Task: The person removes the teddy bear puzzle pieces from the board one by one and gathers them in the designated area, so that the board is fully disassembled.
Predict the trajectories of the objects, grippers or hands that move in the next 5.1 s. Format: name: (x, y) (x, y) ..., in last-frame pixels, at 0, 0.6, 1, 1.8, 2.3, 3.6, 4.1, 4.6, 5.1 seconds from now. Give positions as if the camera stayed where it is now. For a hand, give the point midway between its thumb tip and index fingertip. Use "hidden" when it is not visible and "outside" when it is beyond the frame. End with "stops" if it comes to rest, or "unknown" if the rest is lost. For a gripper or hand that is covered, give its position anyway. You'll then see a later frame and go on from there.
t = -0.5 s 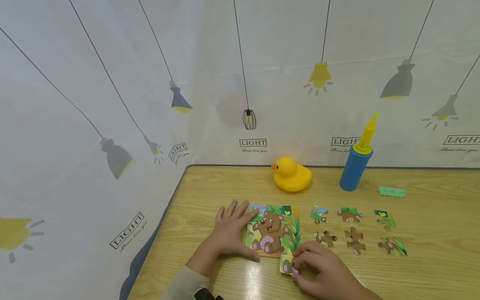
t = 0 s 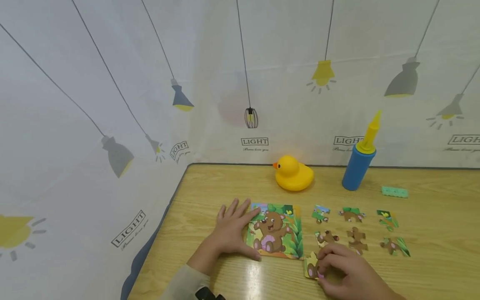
yellow-green puzzle piece with bear foot: (313, 266) (326, 275) (328, 276) (326, 272) stops
right hand: (316, 272) (327, 277) (329, 275) (311, 256) (289, 254) (272, 240) stops

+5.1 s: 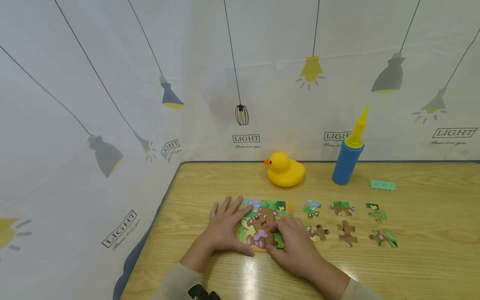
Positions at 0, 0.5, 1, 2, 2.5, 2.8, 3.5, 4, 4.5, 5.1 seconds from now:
brown and pink bear belly puzzle piece: (266, 239) (266, 239) (266, 239) (263, 238) (274, 240) (286, 243) (330, 254) (341, 257) (364, 264) (360, 267)
right hand: (266, 235) (267, 235) (266, 233) (266, 235) (279, 235) (290, 240) (329, 249) (340, 254) (362, 260) (356, 264)

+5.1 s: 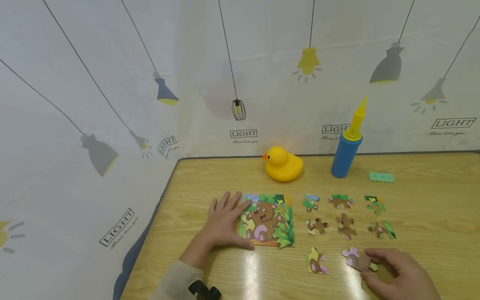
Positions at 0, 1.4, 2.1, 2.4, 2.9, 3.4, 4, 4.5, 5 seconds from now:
right hand: (355, 257) (307, 255) (276, 228) (276, 227) (276, 227) (276, 229) (278, 230) (279, 232) (274, 234)

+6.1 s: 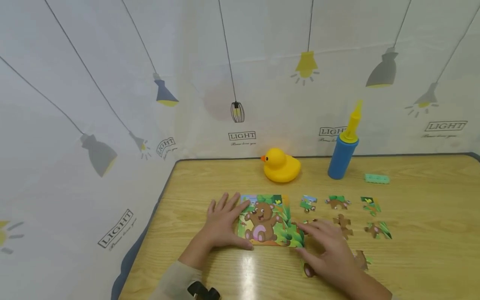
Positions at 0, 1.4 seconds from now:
green leafy corner puzzle piece: (295, 237) (387, 243)
right hand: (293, 233) (379, 239)

